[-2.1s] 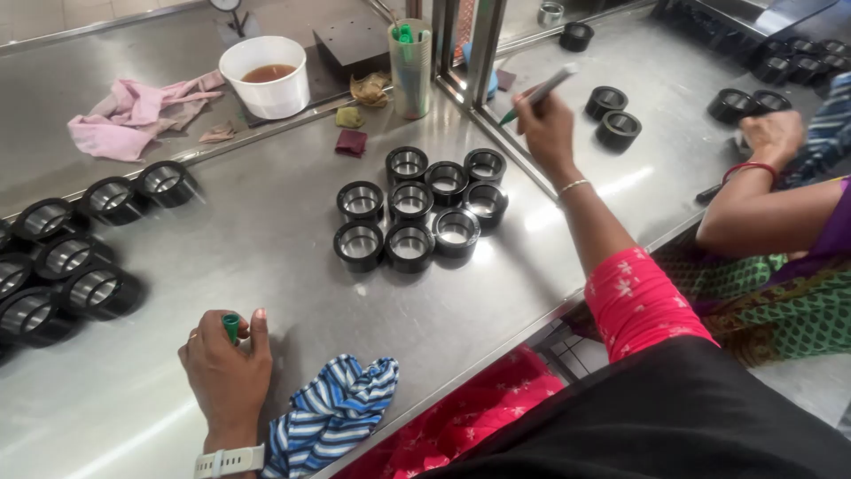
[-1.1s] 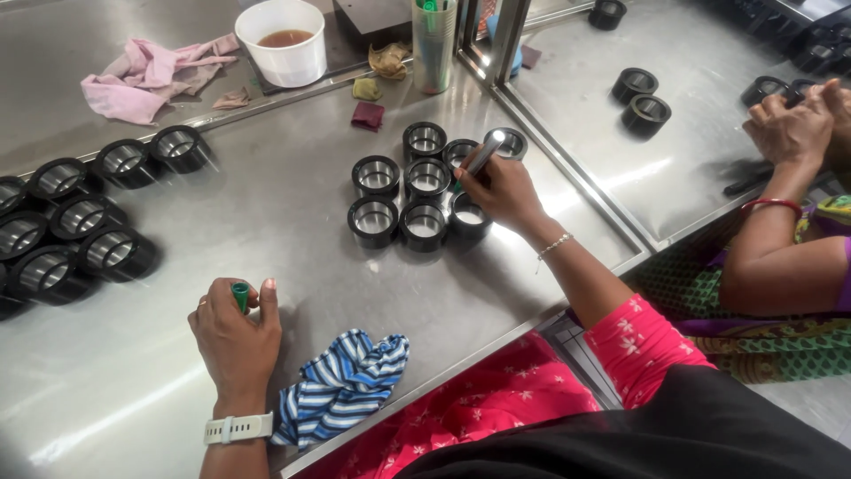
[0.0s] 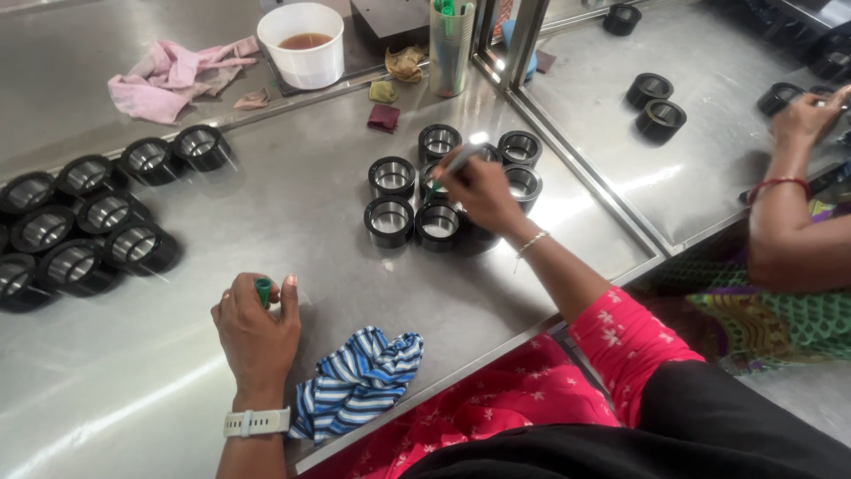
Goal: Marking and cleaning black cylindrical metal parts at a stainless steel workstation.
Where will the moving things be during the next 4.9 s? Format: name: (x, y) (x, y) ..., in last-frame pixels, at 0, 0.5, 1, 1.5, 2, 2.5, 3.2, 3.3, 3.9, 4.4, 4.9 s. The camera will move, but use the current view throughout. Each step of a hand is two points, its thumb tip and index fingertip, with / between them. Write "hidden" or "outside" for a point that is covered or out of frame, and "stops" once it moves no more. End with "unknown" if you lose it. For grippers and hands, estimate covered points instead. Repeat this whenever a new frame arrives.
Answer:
grey marker with green tip: (455, 165) (645, 86) (648, 87) (644, 113) (615, 118) (604, 130) (557, 160) (576, 153) (553, 172) (626, 100) (598, 142)
green marker cap: (263, 290) (247, 288) (233, 305) (249, 282) stops
black metal ring: (660, 120) (660, 120) (701, 86) hidden hidden hidden (547, 189) (545, 219) stops
black metal ring: (648, 90) (648, 90) (646, 76) (640, 99) (606, 114) (599, 118) (607, 114) (607, 114) (607, 114) (607, 114) (591, 125)
left hand: (293, 281)/(270, 291) (277, 280)/(256, 296) (261, 287)/(244, 306) (281, 271)/(261, 283) (285, 273)/(265, 287) stops
right hand: (435, 180)/(442, 178) (636, 88)/(643, 76) (645, 105)/(650, 80) (623, 122)/(643, 98) (601, 127)/(612, 116) (588, 135)/(605, 122) (547, 155)/(556, 143) (554, 155)/(559, 140) (535, 178)/(533, 186) (606, 87)/(604, 86) (582, 135)/(587, 122)

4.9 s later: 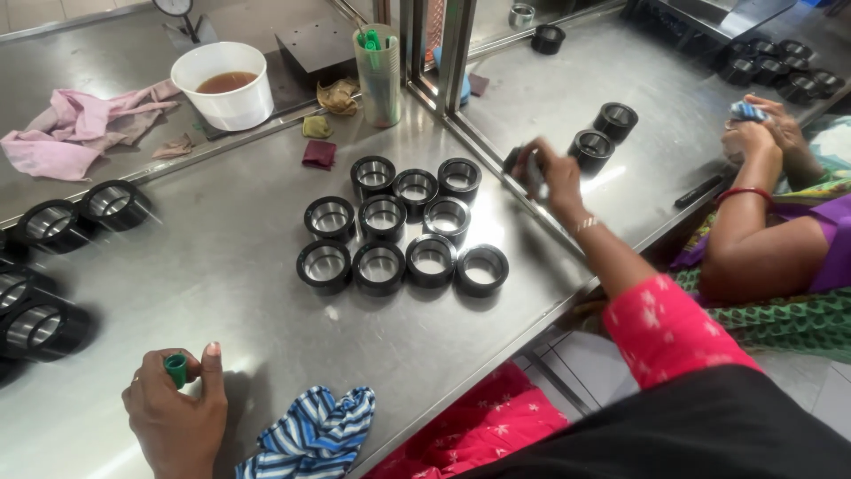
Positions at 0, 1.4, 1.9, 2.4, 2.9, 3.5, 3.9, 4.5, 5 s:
grey marker with green tip: (536, 173) (588, 139) (561, 247) (514, 253) (501, 179) (551, 120) (536, 149) (556, 254) (562, 188)
black metal ring: (521, 164) (461, 189) stops
black metal ring: (590, 149) (593, 130) (548, 224) (498, 221) (488, 224) stops
black metal ring: (614, 121) (614, 121) (614, 121) (614, 121) (614, 121) (614, 121) (529, 138) (534, 242) (541, 239)
right hand: (519, 167)/(523, 154) (588, 133)/(591, 123) (557, 236)/(549, 232) (512, 240)/(504, 238) (475, 191)/(478, 200) (512, 121)/(508, 134) (534, 153)/(531, 138) (543, 242)/(535, 245) (531, 189)/(533, 205)

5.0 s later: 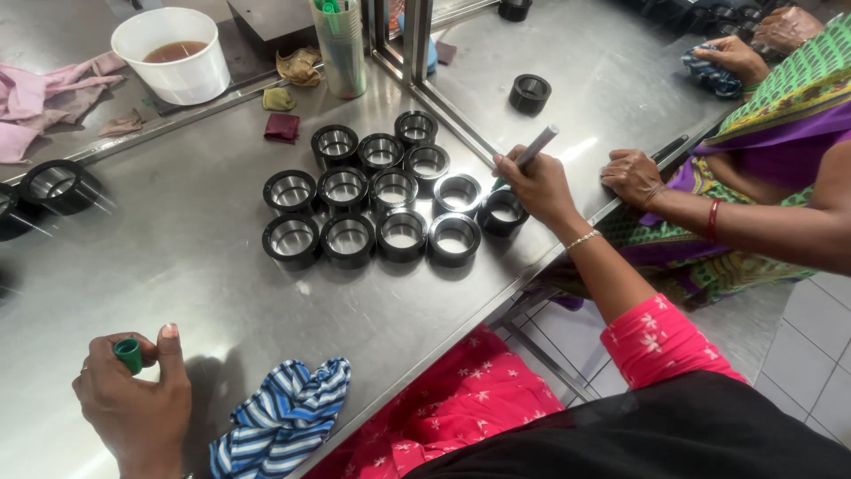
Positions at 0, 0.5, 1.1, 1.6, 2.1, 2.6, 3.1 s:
grey marker with green tip: (527, 154) (564, 86) (525, 96) (501, 170) (512, 106) (483, 110) (432, 242)
green marker cap: (128, 354) (131, 357) (138, 360) (141, 351) (141, 345) (140, 348) (277, 333)
black metal ring: (529, 93) (529, 93) (502, 97) (475, 153) (481, 163) stops
left hand: (167, 337)/(149, 368) (169, 337)/(152, 365) (177, 334)/(159, 362) (179, 323)/(159, 358) (178, 327)/(157, 356) (178, 326)/(154, 354) (287, 327)/(259, 363)
right hand: (496, 157)/(499, 174) (534, 76)/(531, 88) (506, 107)/(511, 85) (488, 166)/(468, 156) (480, 121)/(482, 125) (457, 123)/(462, 135) (398, 243)/(389, 259)

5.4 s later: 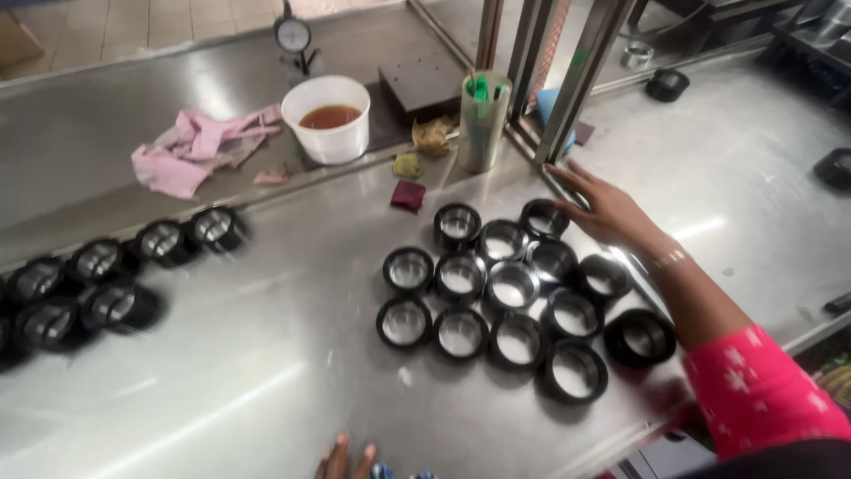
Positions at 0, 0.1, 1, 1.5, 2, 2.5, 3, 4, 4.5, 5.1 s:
grey marker with green tip: (572, 190) hidden hidden hidden hidden (581, 217) stops
maroon scouring pad: (407, 196) (407, 196) (344, 105) (339, 99) (336, 124) (415, 206) (412, 289) (365, 313) (374, 300) (388, 295)
black metal ring: (403, 322) (403, 322) (403, 322) (403, 322) (403, 322) (391, 367) (383, 337) (318, 351) (137, 384) (137, 384)
black metal ring: (408, 271) (408, 271) (408, 271) (408, 271) (408, 271) (408, 271) (408, 271) (408, 271) (320, 354) (368, 445)
right hand: (548, 210)/(542, 175) (503, 211)/(493, 188) (328, 98)/(331, 95) (323, 96)/(323, 92) (323, 132)/(321, 112) (424, 208)/(414, 205) (411, 305)/(410, 278) (374, 317)/(371, 280) (379, 306)/(368, 288) (390, 302)/(393, 268)

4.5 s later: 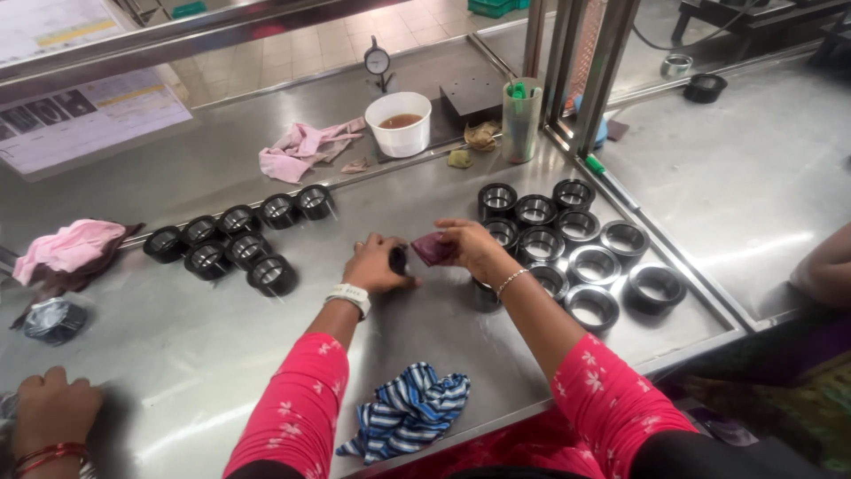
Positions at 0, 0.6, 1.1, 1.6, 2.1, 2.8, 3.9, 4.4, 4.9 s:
maroon scouring pad: (433, 247) (447, 243) (427, 240) (449, 250) (459, 241) (441, 241) (456, 243) (451, 245) (479, 223)
black metal ring: (395, 259) (435, 243) (394, 243) (332, 249) stops
black metal ring: (499, 236) (499, 236) (499, 236) (417, 250) (442, 237) (424, 242) (344, 245) (344, 245) (308, 251)
black metal ring: (497, 201) (497, 201) (497, 201) (497, 201) (497, 201) (497, 201) (439, 249) (429, 242) (357, 241)
left hand: (413, 284)/(396, 238) (445, 263)/(435, 222) (402, 228)/(389, 234) (434, 276)/(422, 221) (455, 246)/(451, 228) (428, 208)/(427, 230) (443, 233)/(444, 235) (443, 231)/(428, 230) (379, 251)/(362, 224)
right hand: (438, 237)/(430, 228) (447, 233)/(451, 213) (440, 234)/(452, 205) (462, 236)/(456, 231) (462, 231)/(473, 212) (446, 225)/(455, 203) (457, 228)/(459, 213) (455, 225)/(458, 204) (494, 219)/(499, 180)

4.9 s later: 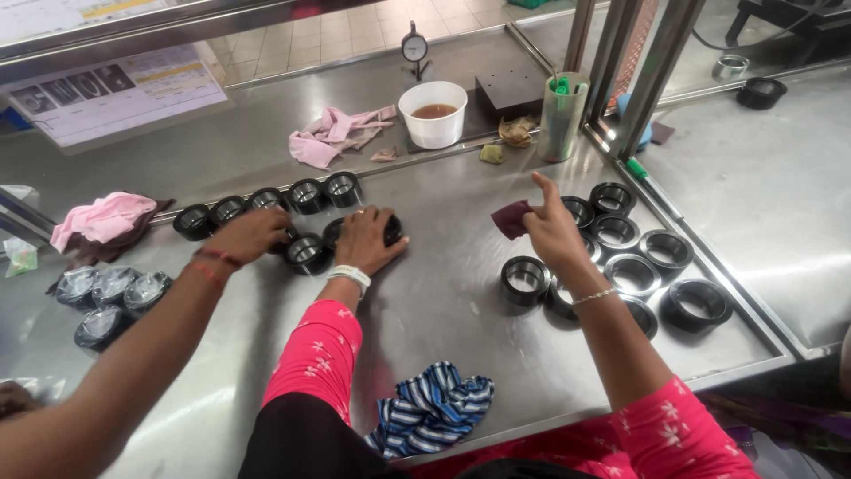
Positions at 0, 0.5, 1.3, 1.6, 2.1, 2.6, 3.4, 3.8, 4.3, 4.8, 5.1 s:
maroon scouring pad: (511, 220) (502, 221) (515, 231) (502, 234) (525, 212) (509, 221) (490, 208) (499, 201) (525, 237) (509, 224) (511, 232)
black metal ring: (307, 253) (236, 280) (242, 298) (242, 298) (242, 298) hidden hidden hidden hidden hidden hidden
black metal ring: (338, 237) (271, 247) (279, 261) (279, 261) (279, 261) (279, 261) (279, 261) (279, 261) (279, 261) hidden hidden
black metal ring: (387, 230) (255, 227) (270, 235) stops
black metal ring: (524, 279) (524, 279) (504, 229) (491, 233) (409, 234) (342, 248) stops
black metal ring: (576, 213) (576, 213) (576, 213) (576, 213) (576, 213) (461, 223) (480, 207) (454, 216) (378, 239) stops
black metal ring: (612, 201) (612, 201) (612, 201) (612, 201) (612, 201) (612, 201) (612, 201) (612, 201) (518, 216) (497, 225) (496, 237)
left hand: (406, 242)/(391, 214) (313, 245)/(301, 222) (510, 242)/(499, 213) (501, 246)/(483, 228) (429, 242)/(397, 217) (475, 250)/(464, 207) (491, 212)/(479, 201) (462, 203)/(440, 212) (495, 248)/(472, 195) (505, 203)/(498, 208) (505, 219)/(499, 228)
right hand: (527, 217)/(534, 177) (521, 218)/(528, 181) (518, 223)/(529, 200) (502, 221)/(510, 201) (538, 206)/(543, 202) (522, 212)/(527, 195) (494, 197)/(499, 180) (515, 194)/(526, 176) (545, 214)/(534, 214) (509, 209)/(514, 195) (511, 214)/(513, 197)

